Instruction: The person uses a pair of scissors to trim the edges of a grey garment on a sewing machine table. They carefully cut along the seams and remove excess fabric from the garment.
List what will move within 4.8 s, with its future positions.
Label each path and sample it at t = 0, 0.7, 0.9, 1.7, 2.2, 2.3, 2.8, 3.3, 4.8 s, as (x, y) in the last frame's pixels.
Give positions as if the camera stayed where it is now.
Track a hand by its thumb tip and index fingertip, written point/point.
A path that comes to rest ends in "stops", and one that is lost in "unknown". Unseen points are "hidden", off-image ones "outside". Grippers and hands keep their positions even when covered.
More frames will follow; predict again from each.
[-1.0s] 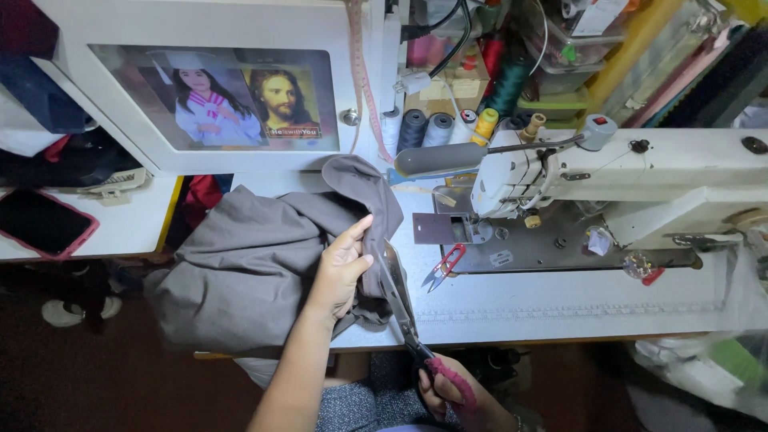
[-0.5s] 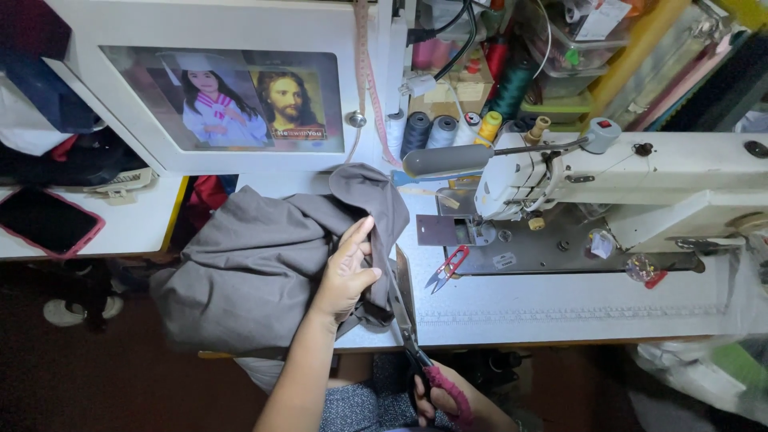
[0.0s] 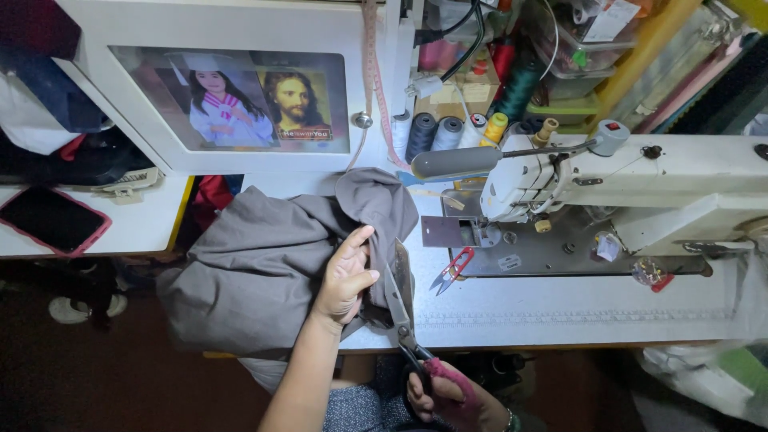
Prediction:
large scissors with pink handle: (407, 335) (405, 328) (403, 330) (406, 322) (411, 310) (410, 310) (415, 315) (414, 307) (437, 320)
left hand: (378, 272)/(372, 229) (372, 259)/(364, 233) (371, 259)/(362, 232) (378, 262)/(364, 224) (388, 270)/(375, 225) (388, 271)/(376, 227) (376, 242)/(379, 232) (383, 229)/(370, 216) (393, 238)/(398, 239)
right hand: (420, 386)/(419, 392) (427, 378)/(419, 381) (431, 368)/(416, 382) (414, 362)/(423, 379) (428, 347)/(422, 361) (434, 349)/(423, 363) (421, 355)/(434, 375) (423, 346)/(438, 367) (460, 349)/(449, 373)

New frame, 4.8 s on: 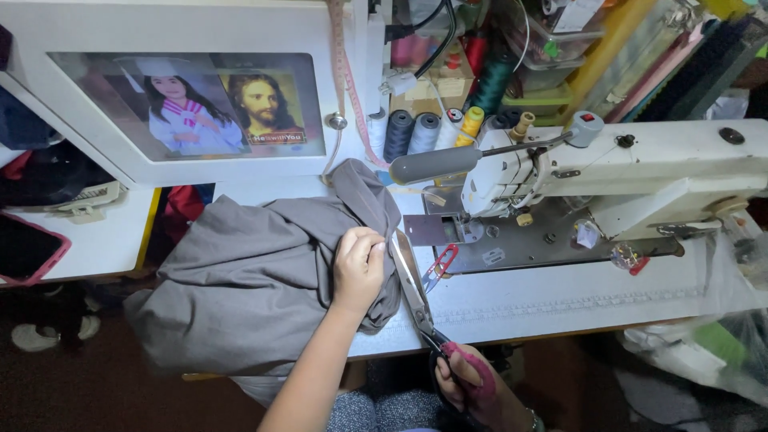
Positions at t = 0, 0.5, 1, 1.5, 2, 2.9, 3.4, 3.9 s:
large scissors with pink handle: (427, 324) (423, 326) (421, 322) (423, 324) (426, 320) (431, 314) (432, 310) (434, 304)
left hand: (377, 243)/(382, 243) (376, 244)/(384, 245) (387, 244)/(390, 240) (388, 238)/(393, 240) (387, 237)/(391, 236) (393, 246)/(394, 236) (385, 242)/(392, 231) (384, 244)/(390, 228)
right hand: (452, 352)/(443, 378) (449, 357)/(441, 381) (445, 345)/(434, 372) (435, 353)/(433, 378) (444, 347)/(441, 375) (436, 347)/(443, 366) (440, 346)/(448, 358) (442, 342)/(453, 353)

